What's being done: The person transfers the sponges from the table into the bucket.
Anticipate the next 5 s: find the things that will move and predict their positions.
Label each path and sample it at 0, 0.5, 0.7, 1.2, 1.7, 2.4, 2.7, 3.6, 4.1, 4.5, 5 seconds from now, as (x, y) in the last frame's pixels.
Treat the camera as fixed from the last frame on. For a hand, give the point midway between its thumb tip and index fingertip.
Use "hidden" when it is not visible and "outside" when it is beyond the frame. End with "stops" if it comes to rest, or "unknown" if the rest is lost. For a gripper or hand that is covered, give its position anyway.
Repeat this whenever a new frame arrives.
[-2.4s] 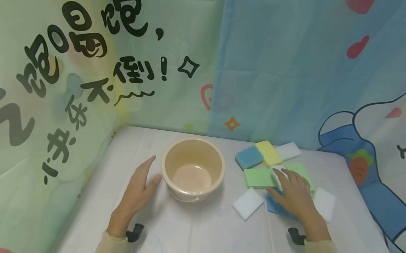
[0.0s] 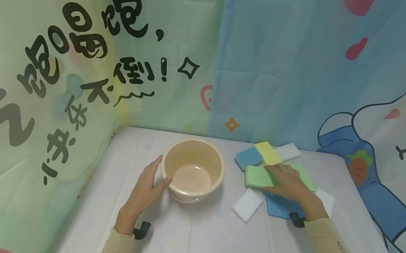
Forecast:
green sponge: (261, 177) (260, 174) (257, 171) (249, 162) (224, 158) (195, 162) (190, 170) (192, 181) stops
right hand: (273, 174) (272, 171) (270, 168) (262, 161) (239, 157) (213, 160) (209, 168) (207, 169) (216, 165) (231, 165) (245, 173)

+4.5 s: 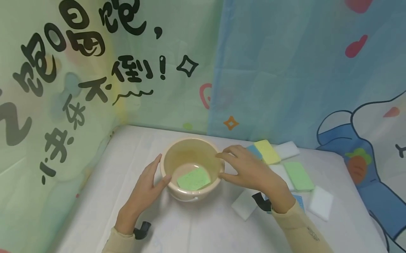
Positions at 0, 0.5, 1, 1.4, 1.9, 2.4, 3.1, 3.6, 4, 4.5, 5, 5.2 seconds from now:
white sponge: (245, 204) (245, 204) (245, 204) (245, 204) (245, 204) (247, 202) (246, 201) (244, 196) (245, 191) (246, 184) (247, 178) (247, 175)
right hand: (230, 164) (245, 171) (255, 183) (258, 186) (260, 188) (259, 192) (258, 193) (257, 189) (258, 186) (260, 180) (261, 174) (261, 171)

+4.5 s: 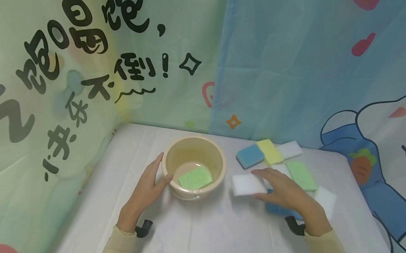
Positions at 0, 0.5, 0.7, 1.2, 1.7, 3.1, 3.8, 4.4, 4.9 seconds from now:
white sponge: (249, 184) (251, 178) (250, 175) (240, 168) (219, 161) (188, 158) (189, 169) stops
right hand: (262, 180) (264, 174) (263, 171) (256, 165) (238, 159) (206, 154) (212, 151) (238, 156) (257, 167)

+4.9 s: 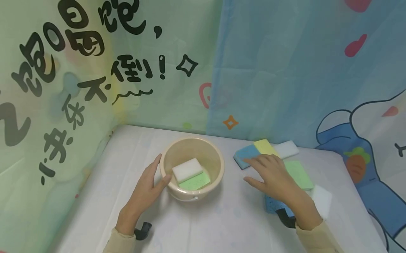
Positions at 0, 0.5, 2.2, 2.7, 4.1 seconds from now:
blue porous sponge: (276, 204) (276, 204) (283, 202) (283, 203) (270, 187)
right hand: (255, 166) (272, 177) (289, 200) (289, 200) (276, 184)

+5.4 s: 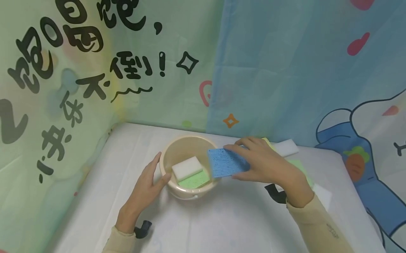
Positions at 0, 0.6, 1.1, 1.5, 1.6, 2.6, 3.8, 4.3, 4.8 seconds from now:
blue porous sponge: (229, 162) (200, 160) (188, 167) (187, 171) (187, 172) (193, 175) stops
right hand: (241, 160) (215, 156) (204, 163) (201, 166) (202, 167) (216, 160) (252, 159) (267, 162) (284, 171)

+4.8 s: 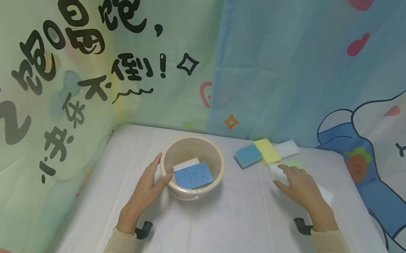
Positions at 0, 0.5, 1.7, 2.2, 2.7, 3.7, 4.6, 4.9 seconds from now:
white sponge: (277, 174) (277, 174) (279, 175) (278, 175) (272, 172) (252, 157) (207, 160) (197, 166)
right hand: (285, 172) (295, 179) (292, 183) (293, 183) (289, 176) (273, 161) (232, 159) (221, 163)

